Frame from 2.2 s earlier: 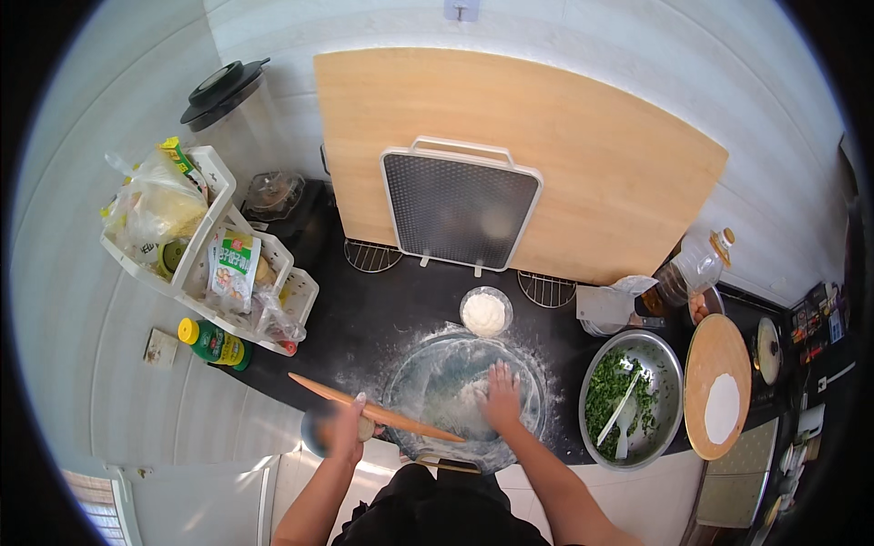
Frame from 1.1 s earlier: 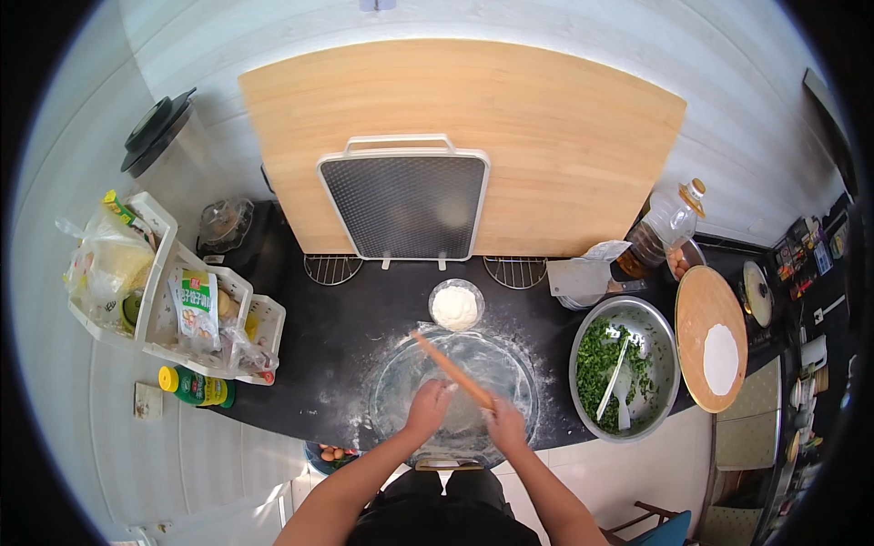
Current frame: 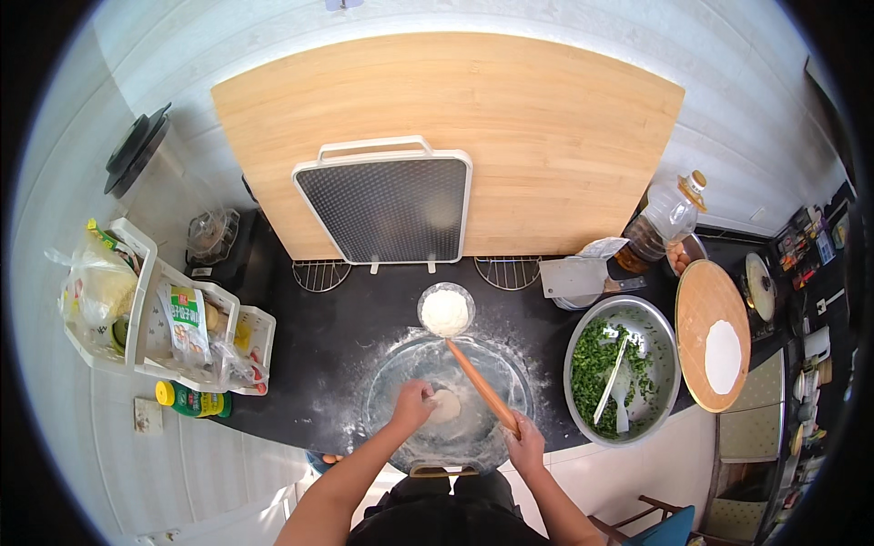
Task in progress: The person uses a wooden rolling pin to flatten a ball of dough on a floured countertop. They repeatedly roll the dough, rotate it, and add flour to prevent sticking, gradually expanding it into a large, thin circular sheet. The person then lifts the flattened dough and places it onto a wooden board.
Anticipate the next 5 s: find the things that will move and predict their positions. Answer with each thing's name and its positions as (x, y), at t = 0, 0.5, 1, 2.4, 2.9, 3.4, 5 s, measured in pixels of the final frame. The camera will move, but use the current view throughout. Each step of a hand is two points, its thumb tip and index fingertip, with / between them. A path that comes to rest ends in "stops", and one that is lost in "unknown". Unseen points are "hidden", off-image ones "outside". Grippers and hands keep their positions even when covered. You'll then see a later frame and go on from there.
wooden rolling pin: (485, 392) (494, 393) (471, 397) (445, 429) (440, 427) (444, 420) (428, 436)
piece of dough: (444, 405) (449, 411) (451, 416) (448, 411) (447, 406) (444, 408) (467, 412)
left hand: (435, 406)/(430, 395) (468, 417)/(466, 389) (456, 427)/(454, 396) (420, 427)/(405, 396) (412, 425)/(395, 394) (416, 424)/(397, 392) (399, 438)/(402, 423)
right hand: (504, 431)/(513, 411) (508, 433)/(518, 416) (496, 430)/(502, 411) (475, 425)/(488, 396) (471, 422)/(483, 393) (481, 412)/(494, 383) (483, 413)/(492, 408)

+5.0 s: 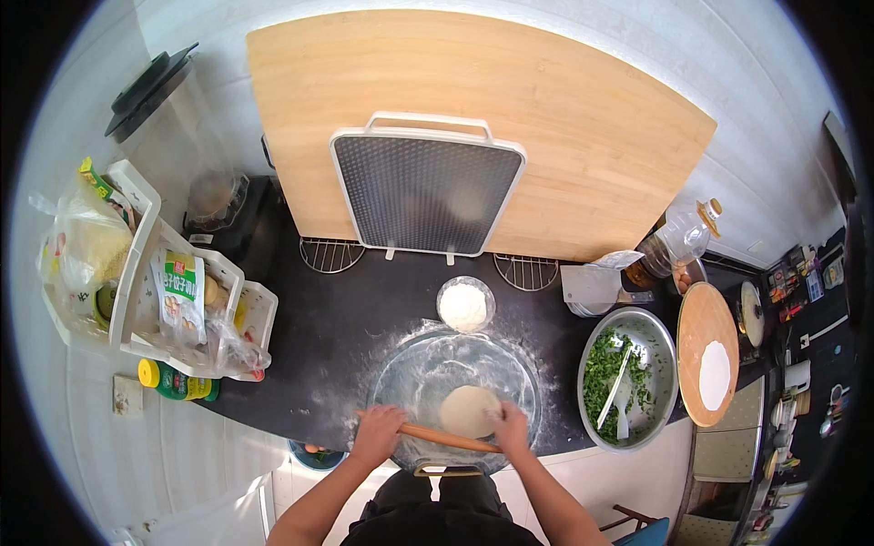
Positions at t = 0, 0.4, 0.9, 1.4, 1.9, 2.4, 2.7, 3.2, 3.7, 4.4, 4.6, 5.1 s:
wooden rolling pin: (432, 434) (427, 439) (420, 443) (417, 447) (426, 449) (440, 424) (445, 375) (455, 370) (441, 363) (448, 418) (443, 419) (438, 426)
piece of dough: (470, 411) (461, 375) (481, 382) (451, 392) (444, 406) (449, 412) (449, 402) (451, 398) (444, 395) (447, 402) (446, 406) (447, 411)
left hand: (401, 434)/(405, 419) (394, 441)/(399, 426) (386, 444)/(389, 431) (386, 448)/(389, 433) (397, 449)/(404, 435) (409, 429)/(409, 404) (417, 355)/(396, 324) (430, 351)/(410, 317) (408, 343)/(385, 312) (415, 414)/(394, 382) (406, 413)/(384, 383) (404, 424)/(385, 392)
right hand: (486, 412)/(495, 408) (468, 364)/(475, 357) (470, 405)/(467, 392) (458, 401)/(476, 375) (435, 405)/(441, 374) (468, 427)/(474, 398) (477, 358)/(496, 331) (493, 358)/(516, 334) (475, 350)/(503, 323) (485, 420)/(502, 391) (480, 421)/(495, 391) (475, 429)/(491, 400)

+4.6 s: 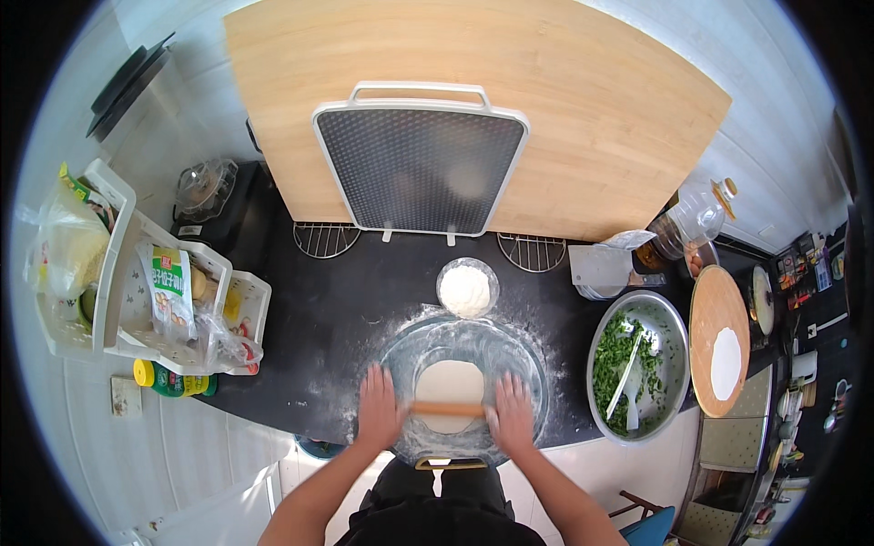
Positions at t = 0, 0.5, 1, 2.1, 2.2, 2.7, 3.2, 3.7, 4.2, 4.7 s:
wooden rolling pin: (447, 408) (442, 415) (443, 402) (441, 415) (439, 382) (436, 370) (439, 396) (482, 396) (507, 399) (436, 426)
left hand: (408, 403)/(385, 371) (407, 414)/(386, 381) (407, 396)/(384, 363) (405, 420)/(380, 389) (399, 376)/(372, 347) (397, 364)/(370, 335) (424, 406)/(407, 372) (406, 399)/(382, 368) (421, 434)/(391, 391) (436, 424)/(420, 402)
right hand: (485, 410)/(501, 379) (480, 418)/(496, 388) (479, 394)/(496, 362) (482, 411)/(494, 377) (478, 368)/(496, 336) (472, 359)/(490, 326) (485, 409)/(496, 381) (506, 436)/(516, 426) (517, 444)/(528, 440) (475, 460)/(481, 449)

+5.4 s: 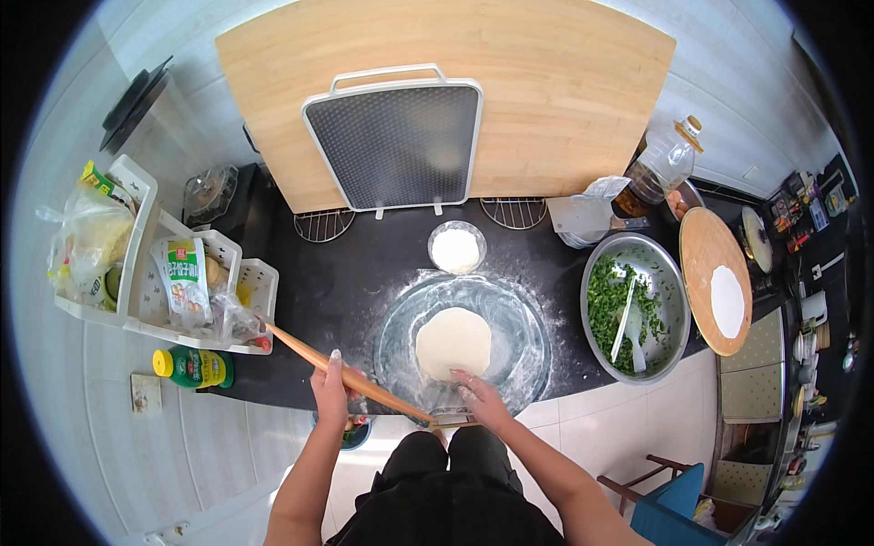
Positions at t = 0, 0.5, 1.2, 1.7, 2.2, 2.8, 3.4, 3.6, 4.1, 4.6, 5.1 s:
wooden rolling pin: (350, 378) (356, 379) (368, 381) (365, 387) (369, 384) (379, 374) (443, 363) (448, 361) (437, 363) (446, 311) (462, 312)
left hand: (337, 352)/(345, 365) (342, 352)/(349, 365) (355, 359)/(371, 375) (355, 369)/(363, 377) (358, 366)/(370, 378) (374, 355)/(386, 369) (445, 369)/(435, 345) (451, 373)/(445, 342) (424, 367)/(434, 338) (410, 294)/(387, 269) (427, 302)/(396, 276)
right hand: (455, 397)/(447, 383) (496, 398)/(528, 369) (485, 295)/(486, 287) (450, 274)/(446, 267) (434, 384)/(424, 355) (444, 379)/(432, 358) (474, 376)/(475, 365) (469, 374)/(476, 365) (466, 386)/(471, 371) (478, 291)/(498, 261) (502, 293)/(515, 267)

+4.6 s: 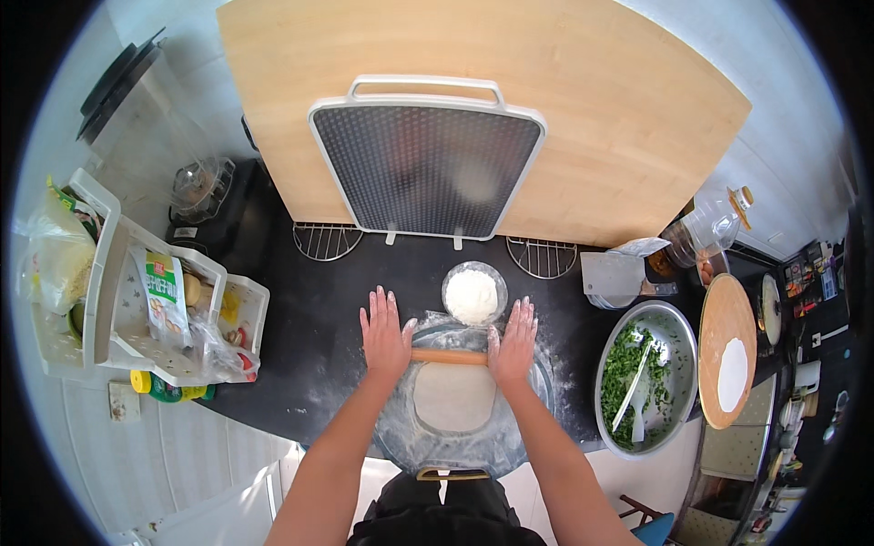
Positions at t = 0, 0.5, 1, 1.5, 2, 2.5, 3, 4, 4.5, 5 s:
wooden rolling pin: (449, 356) (467, 359) (458, 380) (442, 395) (443, 394) (449, 384) (462, 390) (466, 442) (445, 425) (445, 401)
left hand: (413, 332)/(392, 301) (431, 343)/(401, 311) (415, 361)/(390, 332) (406, 384)/(381, 353) (405, 383)/(378, 351) (407, 368)/(387, 336) (423, 380)/(400, 348) (430, 457)/(407, 425) (406, 425)/(379, 396) (424, 393)/(407, 362)
right hand: (486, 338)/(514, 309) (512, 342)/(530, 316) (502, 369)/(515, 339) (482, 395)/(498, 363) (485, 383)/(509, 352) (497, 373)/(515, 343) (507, 384)/(524, 355) (509, 436)/(520, 406) (489, 418)/(497, 387) (481, 413)/(485, 392)

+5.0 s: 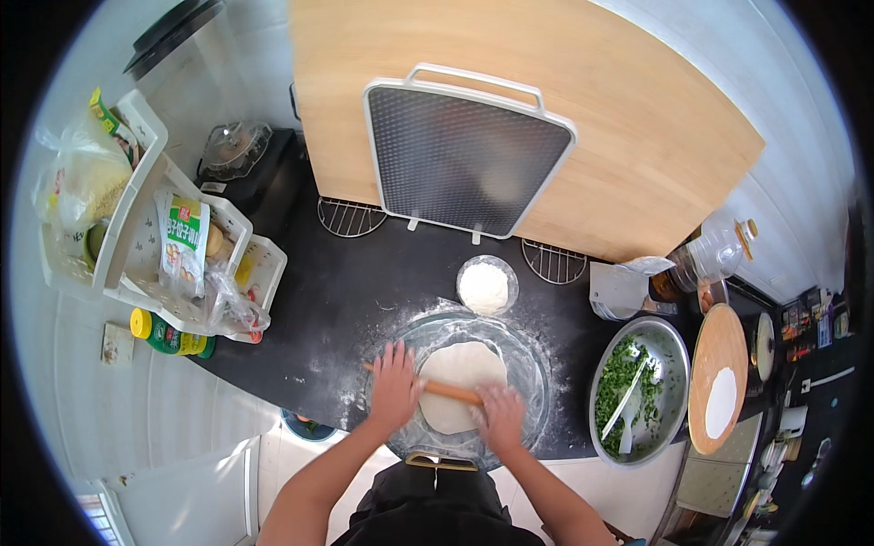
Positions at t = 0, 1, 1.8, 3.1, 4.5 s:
wooden rolling pin: (442, 389) (496, 389) (532, 389) (522, 400) (468, 396)
piece of dough: (462, 386) (496, 389) (531, 391) (466, 375) (461, 391)
left hand: (423, 379)/(410, 346) (420, 362)/(410, 336) (497, 438)/(511, 409) (430, 360)/(421, 362) (444, 380)/(439, 339)
right hand: (476, 406)/(483, 385) (511, 439)/(505, 431) (543, 447)/(539, 437) (521, 452)/(535, 437) (505, 393)/(530, 369)

